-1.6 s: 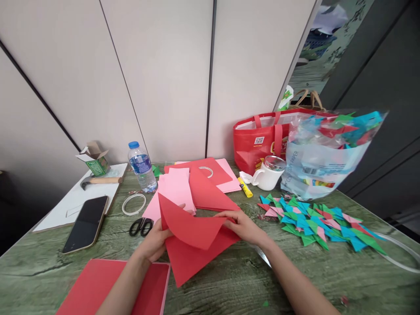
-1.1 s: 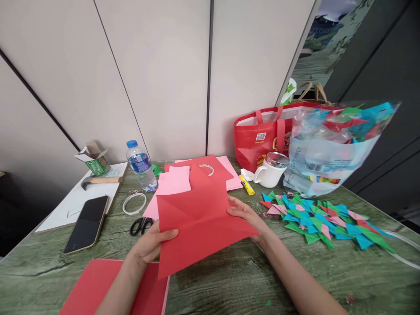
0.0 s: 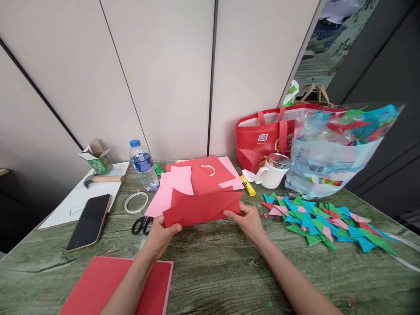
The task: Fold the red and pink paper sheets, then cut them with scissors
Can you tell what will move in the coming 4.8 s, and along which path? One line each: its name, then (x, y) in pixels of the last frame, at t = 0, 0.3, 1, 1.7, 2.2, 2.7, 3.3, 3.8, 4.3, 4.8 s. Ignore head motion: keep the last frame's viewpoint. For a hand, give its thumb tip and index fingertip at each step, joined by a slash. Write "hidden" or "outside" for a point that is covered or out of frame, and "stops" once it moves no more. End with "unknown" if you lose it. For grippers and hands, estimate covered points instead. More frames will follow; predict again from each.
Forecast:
red paper sheet: (202, 208) (199, 207) (203, 217) (202, 221) stops
left hand: (181, 223)/(183, 208) (178, 213)/(179, 208) (184, 219)/(171, 194) (176, 211)/(171, 202) (174, 211)/(170, 203) (174, 210)/(170, 202) (173, 211)/(170, 204) stops
right hand: (224, 212)/(223, 207) (222, 212)/(223, 208) (228, 204)/(230, 196) (227, 207)/(229, 198) (227, 207)/(228, 199) (227, 208)/(229, 199) (227, 208)/(229, 199) (228, 206)/(230, 199) (229, 205)/(230, 200) (233, 206)/(233, 204)

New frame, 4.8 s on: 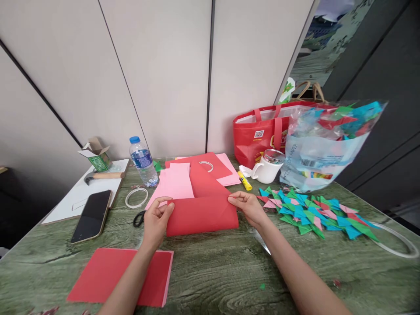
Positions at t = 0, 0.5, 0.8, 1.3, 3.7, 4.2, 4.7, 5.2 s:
red paper sheet: (201, 215) (209, 229) (209, 246) (212, 247) (211, 243) (211, 244) (211, 243) (208, 241)
left hand: (175, 205)/(171, 201) (173, 237)/(180, 240) (171, 261)/(186, 267) (179, 265)/(179, 274) (207, 247)/(214, 237) (208, 249)/(215, 239) (204, 242)/(206, 223) (201, 238)/(194, 218)
right hand: (229, 200)/(230, 198) (245, 230)/(246, 227) (247, 262)/(246, 259) (255, 266)/(250, 266) unknown

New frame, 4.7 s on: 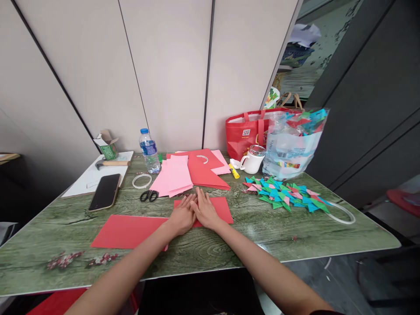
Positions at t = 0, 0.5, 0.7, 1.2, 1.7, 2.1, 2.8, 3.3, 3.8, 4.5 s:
red paper sheet: (203, 213) (202, 213) (206, 213) (208, 212) (202, 205) (193, 169) (178, 161) (179, 159) (178, 153) (178, 153)
red paper sheet: (204, 176) (204, 176) (204, 176) (204, 176) (204, 176) (204, 176) (203, 175) (203, 173) (211, 163) (184, 196)
left hand: (197, 212)/(200, 199) (195, 210)/(189, 196) (197, 209)/(189, 195) (194, 208)/(175, 198) (190, 209)/(175, 199) (171, 180)/(161, 168) (175, 192)/(184, 185) (178, 189)/(182, 184) (180, 185)/(178, 175) (162, 175)/(173, 171)
right hand: (191, 203)/(195, 189) (198, 210)/(200, 197) (216, 206)/(216, 195) (221, 207)/(223, 196) (219, 197)/(221, 197) (217, 177)/(216, 176) (216, 184)/(218, 173) (219, 180)/(219, 173) (233, 169)/(234, 165) (216, 189)/(211, 182)

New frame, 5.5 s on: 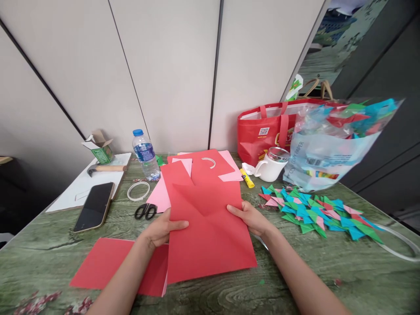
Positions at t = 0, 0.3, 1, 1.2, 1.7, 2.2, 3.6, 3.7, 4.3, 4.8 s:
red paper sheet: (207, 226) (207, 227) (203, 208) (205, 198) (205, 196) (204, 197) (206, 211) stops
left hand: (189, 225)/(191, 209) (186, 223)/(189, 210) (186, 218)/(190, 207) (184, 210)/(193, 200) (182, 202)/(185, 197) (182, 202)/(182, 198) unknown
right hand: (228, 210)/(221, 205) (231, 218)/(223, 210) (231, 222)/(227, 212) (234, 205)/(231, 202) (232, 202)/(229, 200) (228, 203)/(229, 197) (231, 202)/(234, 189) stops

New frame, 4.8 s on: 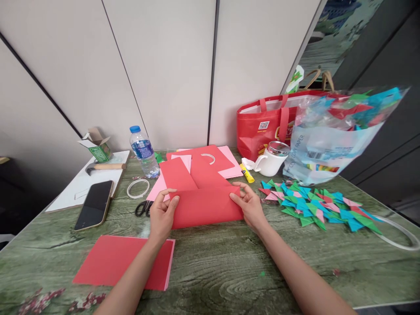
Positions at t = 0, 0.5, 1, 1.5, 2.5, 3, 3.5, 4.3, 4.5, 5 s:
red paper sheet: (206, 207) (206, 207) (206, 207) (206, 207) (206, 207) (207, 207) (208, 207) (207, 209) (207, 209) (213, 218)
left hand: (179, 197)/(176, 192) (179, 198)/(175, 190) (178, 196)/(175, 192) (178, 197)/(175, 192) (178, 197)/(175, 191) (178, 196)/(176, 192) (180, 197)/(176, 191) (179, 197)/(176, 193) (180, 196)/(175, 193) (186, 205)/(184, 203)
right hand: (233, 194)/(234, 185) (233, 194)/(235, 184) (234, 192)/(236, 184) (236, 191)/(237, 185) (237, 191)/(237, 186) (237, 191)/(237, 185) (236, 191)/(236, 187) (236, 191)/(236, 189) (236, 190)/(235, 186) (235, 198)/(235, 199)

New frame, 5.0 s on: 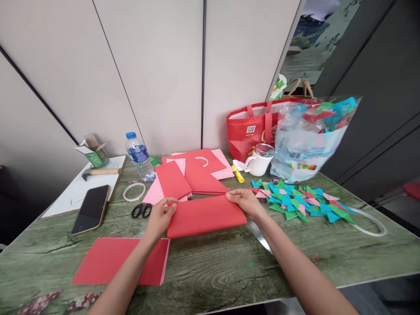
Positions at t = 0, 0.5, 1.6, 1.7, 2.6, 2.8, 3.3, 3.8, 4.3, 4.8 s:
red paper sheet: (205, 216) (209, 238) (212, 237) (212, 237) (209, 239) (209, 240) (210, 240) (208, 238) stops
left hand: (180, 204)/(178, 203) (179, 230)/(183, 226) (202, 233)/(200, 236) (204, 234)/(199, 236) (216, 271)/(197, 231) (217, 261)/(197, 226) (215, 258)/(197, 224) (211, 255)/(196, 224) (196, 257)/(191, 224) (183, 268)/(185, 227)
right hand: (225, 196)/(226, 198) (234, 218)/(231, 219) (227, 214)/(224, 215) (225, 214)/(223, 215) (213, 259)/(216, 261) (229, 255)/(229, 258) (249, 256)/(248, 258) (226, 237)/(225, 236) (206, 239)/(201, 220) (206, 240)/(203, 220)

